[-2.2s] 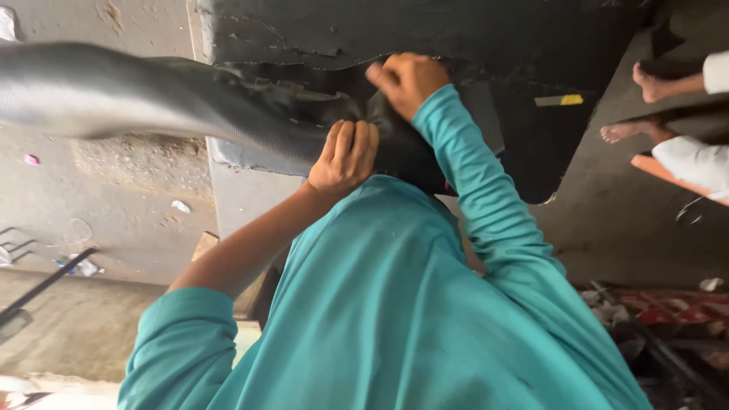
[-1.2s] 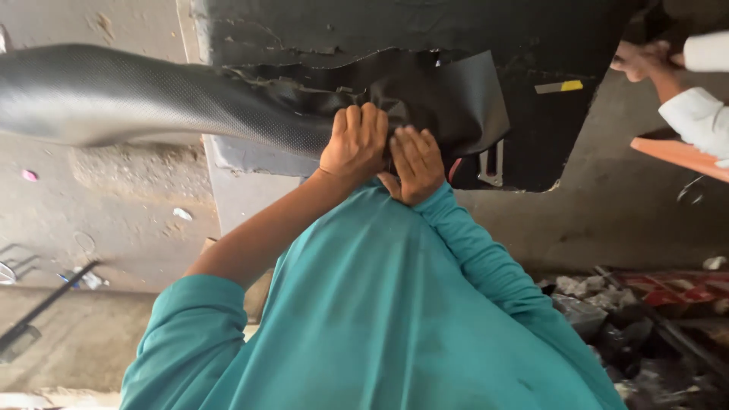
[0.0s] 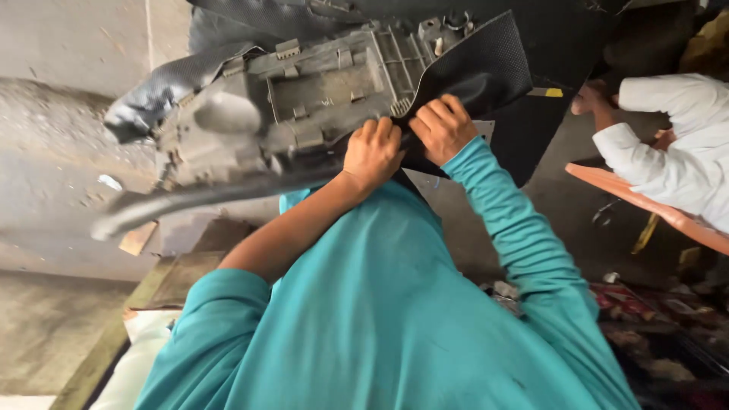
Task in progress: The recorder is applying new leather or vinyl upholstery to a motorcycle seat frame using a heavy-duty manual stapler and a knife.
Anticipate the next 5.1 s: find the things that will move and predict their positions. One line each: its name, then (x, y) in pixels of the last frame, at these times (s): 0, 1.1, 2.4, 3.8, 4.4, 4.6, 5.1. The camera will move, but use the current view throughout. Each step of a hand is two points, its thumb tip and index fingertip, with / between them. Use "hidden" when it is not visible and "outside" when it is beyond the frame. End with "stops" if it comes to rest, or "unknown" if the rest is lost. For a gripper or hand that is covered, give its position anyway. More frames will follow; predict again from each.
motorcycle seat with black vinyl cover: (302, 105) (320, 124) (322, 134) (250, 113) (228, 112) (217, 109) (240, 115)
metal staple gun: (484, 131) (484, 131) (470, 176) (431, 103) (468, 113) (490, 143) (405, 145)
left hand: (402, 153)/(394, 141) (419, 168)/(418, 151) (408, 168)/(412, 163) (385, 181)/(387, 175) (372, 177)/(381, 155) (355, 166)/(363, 128) (337, 152)/(336, 114)
right hand: (419, 127)/(416, 123) (421, 138)/(425, 133) (487, 199)/(473, 174) (424, 155)/(419, 133) (483, 149)/(458, 121) (494, 172)/(482, 143) (415, 176)/(399, 153)

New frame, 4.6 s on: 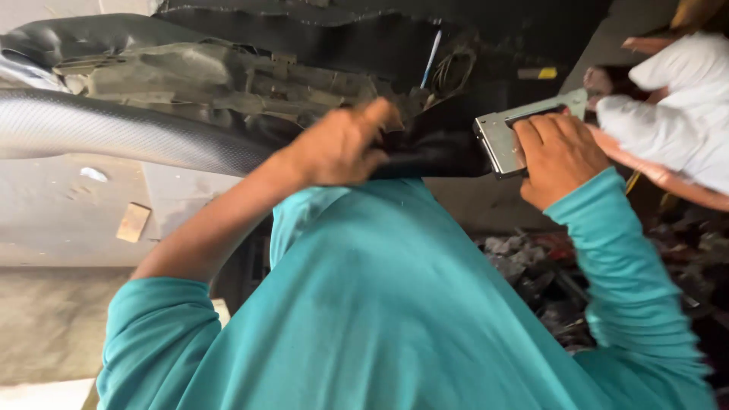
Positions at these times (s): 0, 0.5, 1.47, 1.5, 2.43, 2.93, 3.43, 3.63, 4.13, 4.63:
motorcycle seat with black vinyl cover: (228, 97) (249, 101) (193, 116) (192, 117) (160, 136) (138, 131) (171, 144) (280, 166) (328, 113) (343, 131)
metal staple gun: (524, 131) (443, 134) (430, 49) (427, 51) (422, 114) (427, 130) (469, 138) (553, 224) (500, 145) (513, 122)
left hand: (380, 158)/(391, 116) (357, 141)/(356, 99) (353, 129)/(355, 90) (345, 111)/(343, 74) (284, 13)/(287, 14) (257, 29)/(240, 6) (325, 99)/(304, 67) (378, 229)/(373, 140) (394, 165)/(403, 118) (459, 154)/(458, 98)
right hand: (526, 162)/(515, 132) (448, 169)/(432, 145) (404, 140)/(401, 112) (403, 140)/(400, 112) (401, 152)/(378, 126) (373, 173)/(369, 152) (464, 203)/(439, 165) (538, 269)/(561, 237) (490, 175)/(518, 156) (528, 121)/(539, 109)

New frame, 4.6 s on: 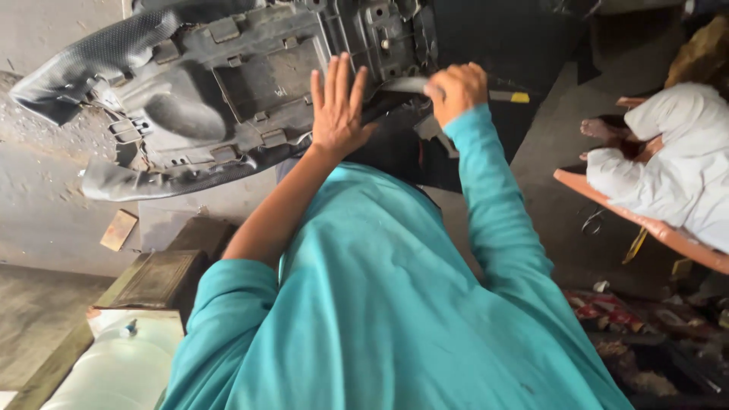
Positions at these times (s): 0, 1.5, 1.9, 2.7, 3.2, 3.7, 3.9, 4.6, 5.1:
motorcycle seat with black vinyl cover: (251, 97) (278, 84) (267, 73) (270, 59) (275, 51) (262, 46) (261, 41) (269, 57) (255, 51)
metal staple gun: (433, 134) (433, 134) (433, 134) (469, 111) (423, 148) (405, 131) (405, 126) (404, 120) (397, 122)
left hand: (375, 129)/(361, 70) (393, 128)/(398, 116) (404, 117)/(411, 96) (402, 97)/(403, 93) (388, 93)/(387, 81) (404, 81)/(397, 70) (403, 85)/(402, 71) (393, 44)/(401, 28) (393, 52)/(400, 33)
right hand: (432, 93)/(440, 80) (447, 103)/(440, 107) (445, 86)/(440, 90) (422, 132)/(469, 108) (433, 164)/(435, 150) (399, 133)/(412, 131) (400, 127)/(410, 124) (401, 136)/(414, 136) (388, 133)/(406, 132)

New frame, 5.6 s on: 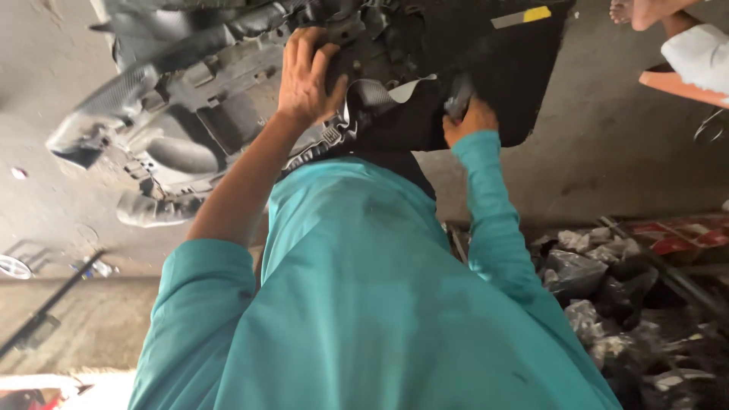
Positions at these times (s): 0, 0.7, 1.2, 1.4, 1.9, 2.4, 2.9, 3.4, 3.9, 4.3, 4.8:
motorcycle seat with black vinyl cover: (233, 114) (241, 101) (231, 108) (236, 106) (242, 97) (238, 88) (233, 97) (236, 103) (241, 113) (237, 117) (233, 123)
metal staple gun: (458, 99) (466, 65) (466, 65) (466, 65) (466, 65) (471, 69) (415, 75) (401, 88) (415, 77) (412, 82) (409, 66)
left hand: (347, 85)/(339, 51) (393, 94)/(394, 71) (391, 98)/(402, 73) (390, 96)/(409, 69) (385, 95)/(404, 78) (386, 94)/(400, 79) (386, 92)/(394, 80) (382, 60)/(373, 19) (385, 64)/(373, 22) (382, 66)/(370, 21) (380, 69)/(369, 23)
right hand: (443, 121)/(463, 104) (416, 90)/(435, 93) (400, 100)/(413, 110) (395, 107)/(408, 105) (388, 115)/(400, 96) (424, 107)/(474, 82) (430, 113)/(432, 94) (423, 122)/(428, 102) (436, 105)/(434, 86) (433, 104)/(436, 86) (439, 80)/(433, 62)

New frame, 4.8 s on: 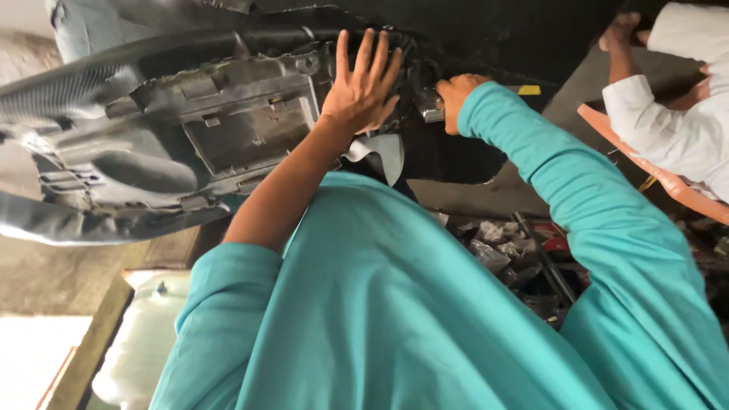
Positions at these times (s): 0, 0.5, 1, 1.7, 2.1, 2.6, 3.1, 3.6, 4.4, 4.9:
motorcycle seat with black vinyl cover: (216, 131) (223, 131) (208, 126) (223, 122) (226, 129) (235, 106) (227, 117) (233, 106) (230, 124) (232, 128)
metal staple gun: (431, 105) (437, 95) (457, 88) (518, 112) (518, 112) (518, 112) (518, 112) (518, 112) (517, 112) (452, 174)
left hand: (397, 97)/(398, 47) (398, 99)/(395, 48) (399, 91)/(398, 37) (405, 202)/(407, 138) (373, 129)/(366, 121) (364, 157)/(360, 133) (400, 167)/(387, 147) (380, 152)/(377, 137) (395, 135)/(388, 107) (374, 170)/(365, 155)
right hand: (451, 116)/(448, 93) (461, 115)/(450, 88) (477, 116)/(469, 88) (415, 120)/(411, 134) (443, 105)/(438, 114) (414, 117)/(410, 101) (433, 126)/(429, 118) (423, 121)/(418, 102) (467, 130)/(512, 89) (454, 183)/(458, 149)

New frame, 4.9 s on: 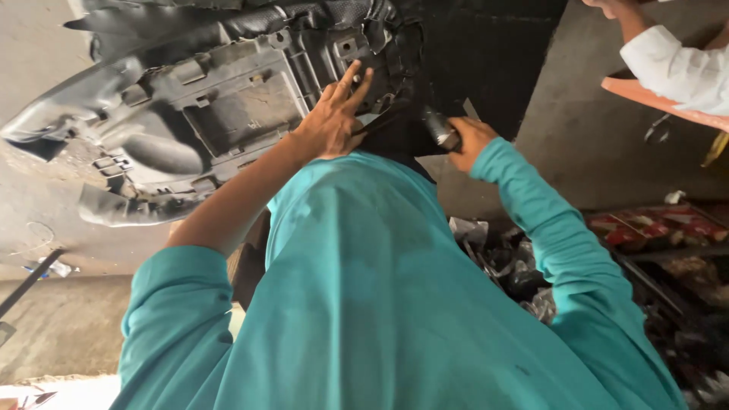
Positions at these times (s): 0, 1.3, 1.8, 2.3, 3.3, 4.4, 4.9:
motorcycle seat with black vinyl cover: (228, 114) (231, 110) (238, 96) (228, 107) (215, 104) (234, 134) (259, 129)
metal staple gun: (440, 129) (410, 102) (408, 102) (398, 103) (388, 105) (472, 37) (472, 37)
blade knife with yellow handle: (472, 112) (472, 112) (472, 112) (472, 112) (472, 112) (479, 122) (485, 128)
left hand: (364, 141)/(355, 129) (370, 78)/(370, 60) (378, 74)/(382, 57) (386, 83)/(376, 64) (398, 60)/(363, 64) (379, 102)/(387, 87) (392, 101)/(393, 85)
right hand: (451, 151)/(450, 117) (420, 123)/(421, 96) (422, 130)/(419, 108) (400, 114)/(413, 107) (389, 117)/(399, 111) (468, 124)/(483, 121) (472, 141)/(484, 127)

